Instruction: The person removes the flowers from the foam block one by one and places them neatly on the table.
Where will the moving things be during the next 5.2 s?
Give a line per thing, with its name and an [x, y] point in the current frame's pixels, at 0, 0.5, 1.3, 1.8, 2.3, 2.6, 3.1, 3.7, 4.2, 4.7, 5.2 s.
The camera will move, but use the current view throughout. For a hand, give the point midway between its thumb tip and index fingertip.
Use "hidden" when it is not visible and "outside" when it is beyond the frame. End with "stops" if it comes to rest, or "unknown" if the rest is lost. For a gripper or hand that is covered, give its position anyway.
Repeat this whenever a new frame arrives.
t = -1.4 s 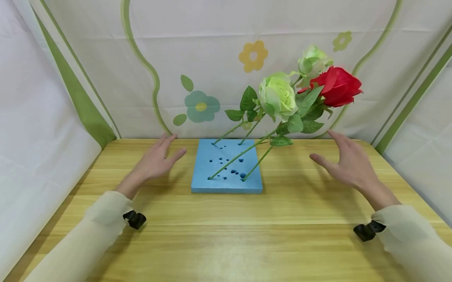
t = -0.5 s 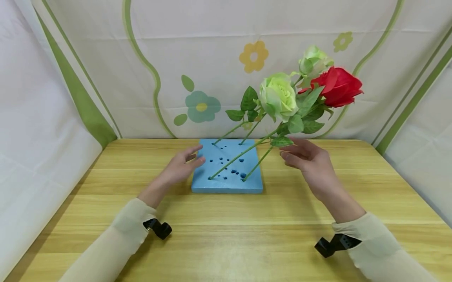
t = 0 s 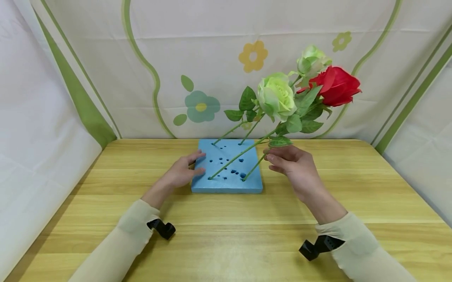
red rose with shorter stem: [284, 131] [285, 132] [288, 132] [306, 127] [312, 127] [313, 127] [317, 128] [316, 131] [314, 132] [317, 133] [318, 135]
right hand: [269, 154] [266, 155] [268, 154] [281, 148] [289, 145] [293, 142] [301, 143] [304, 144] [304, 143] [310, 144] [313, 144]

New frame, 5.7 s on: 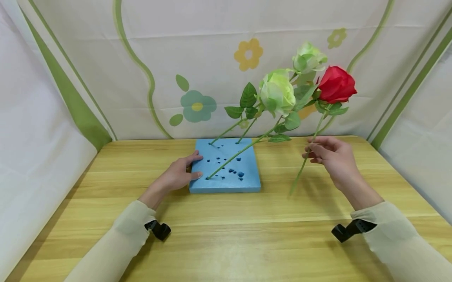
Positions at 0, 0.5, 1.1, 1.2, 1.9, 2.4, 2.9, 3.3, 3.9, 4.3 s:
red rose with shorter stem: [314, 136] [309, 147] [306, 160] [307, 162] [302, 170] [297, 168] stops
right hand: [311, 143] [308, 149] [306, 162] [306, 164] [303, 172] [304, 167] [300, 146] [282, 141] [256, 149] [248, 149]

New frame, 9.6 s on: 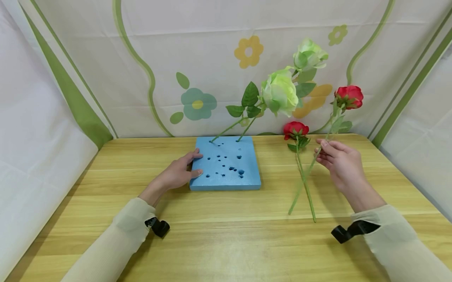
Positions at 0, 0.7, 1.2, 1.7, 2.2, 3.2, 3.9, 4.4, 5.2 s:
red rose with longer stem: [322, 148] [326, 164] [328, 172] [323, 175] stops
right hand: [322, 142] [324, 156] [323, 164] [319, 167] [325, 161] [282, 129] [249, 127] [233, 124] [231, 122]

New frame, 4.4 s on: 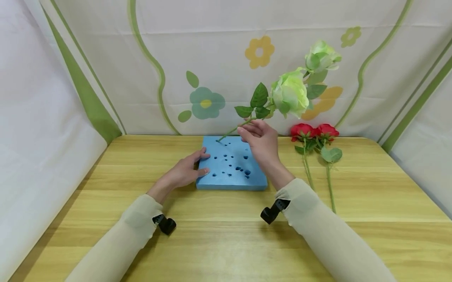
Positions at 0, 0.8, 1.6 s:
large pale green rose with dark leaves: [262, 113] [265, 111] [284, 105]
right hand: [241, 124] [240, 122] [259, 113]

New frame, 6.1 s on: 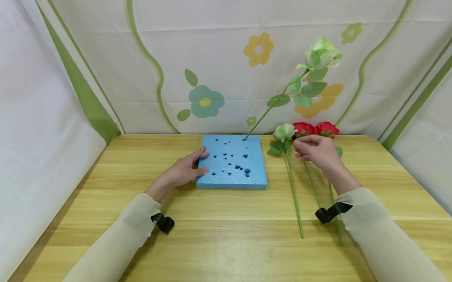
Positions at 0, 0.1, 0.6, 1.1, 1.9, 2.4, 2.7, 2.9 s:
right hand: [297, 141] [294, 138] [284, 125] [276, 117] [262, 113] [265, 110] [266, 108] [269, 105]

